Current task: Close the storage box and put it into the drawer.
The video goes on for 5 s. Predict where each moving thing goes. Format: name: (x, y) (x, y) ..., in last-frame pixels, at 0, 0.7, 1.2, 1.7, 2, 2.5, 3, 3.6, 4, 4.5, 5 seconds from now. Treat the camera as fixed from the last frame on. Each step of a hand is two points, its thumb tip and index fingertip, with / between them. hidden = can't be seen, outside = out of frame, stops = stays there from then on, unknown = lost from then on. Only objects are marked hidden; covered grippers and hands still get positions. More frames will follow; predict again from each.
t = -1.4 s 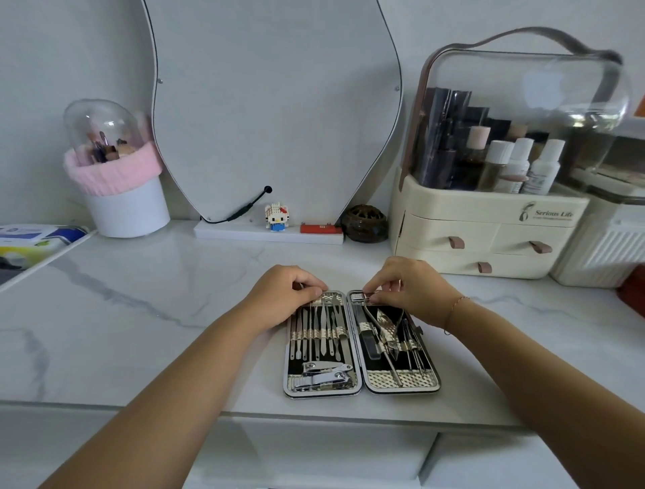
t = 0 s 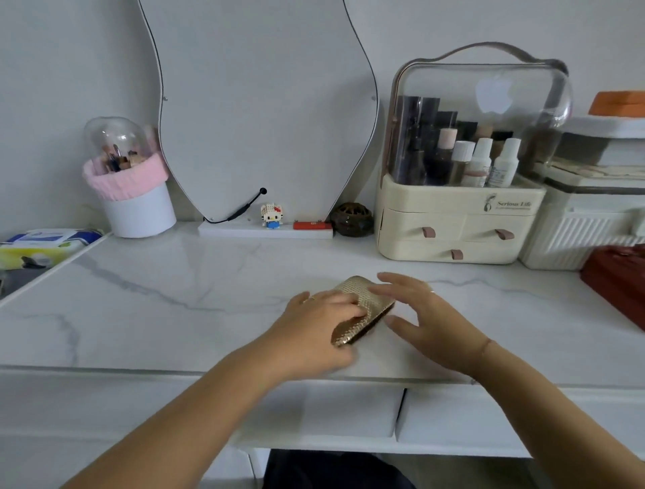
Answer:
gold manicure storage case: (355, 308) (331, 305) (332, 305) (334, 309) (334, 309) (334, 309) (334, 309) (334, 309) (334, 307) (598, 396) outside
white vanity drawer with cosmetics: (504, 423) (504, 423) (504, 423) (504, 423) (618, 434) outside outside outside stops
left hand: (355, 344)/(371, 305) (315, 328)/(325, 304) (314, 328)/(327, 306) (430, 375)/(427, 337) (446, 388)/(446, 349) (495, 430)/(476, 390) outside (437, 367)/(426, 365) (293, 286)/(294, 298) (542, 369)/(584, 397) outside
right hand: (384, 315)/(366, 284) (375, 323)/(357, 309) (382, 324)/(357, 308) (552, 446)/(552, 434) (532, 436)/(515, 423) outside outside (592, 406)/(606, 439) (371, 286)/(385, 302) outside outside

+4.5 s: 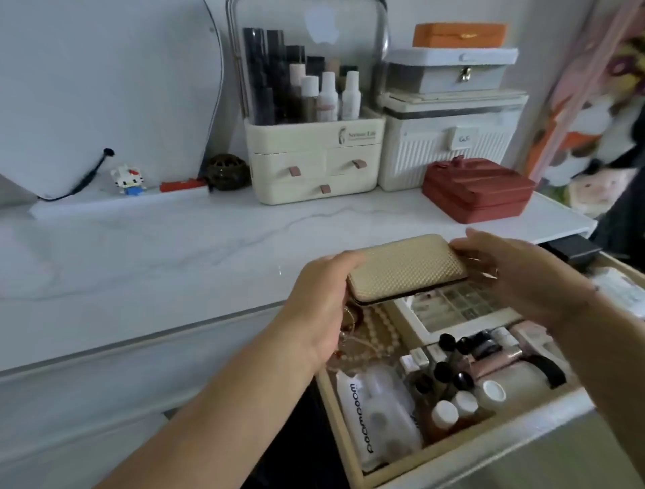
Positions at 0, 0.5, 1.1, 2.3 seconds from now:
gold manicure storage case: (405, 268) (479, 293) (472, 296) hidden
white vanity drawer with cosmetics: (489, 368) (489, 368) (494, 369) (429, 296)
left hand: (367, 259)/(389, 270) (478, 278)/(466, 273) (540, 442)/(483, 306) (345, 314)/(363, 274)
right hand: (463, 234)/(444, 249) (507, 257)/(494, 273) (568, 448)/(522, 321) (423, 273)/(437, 247)

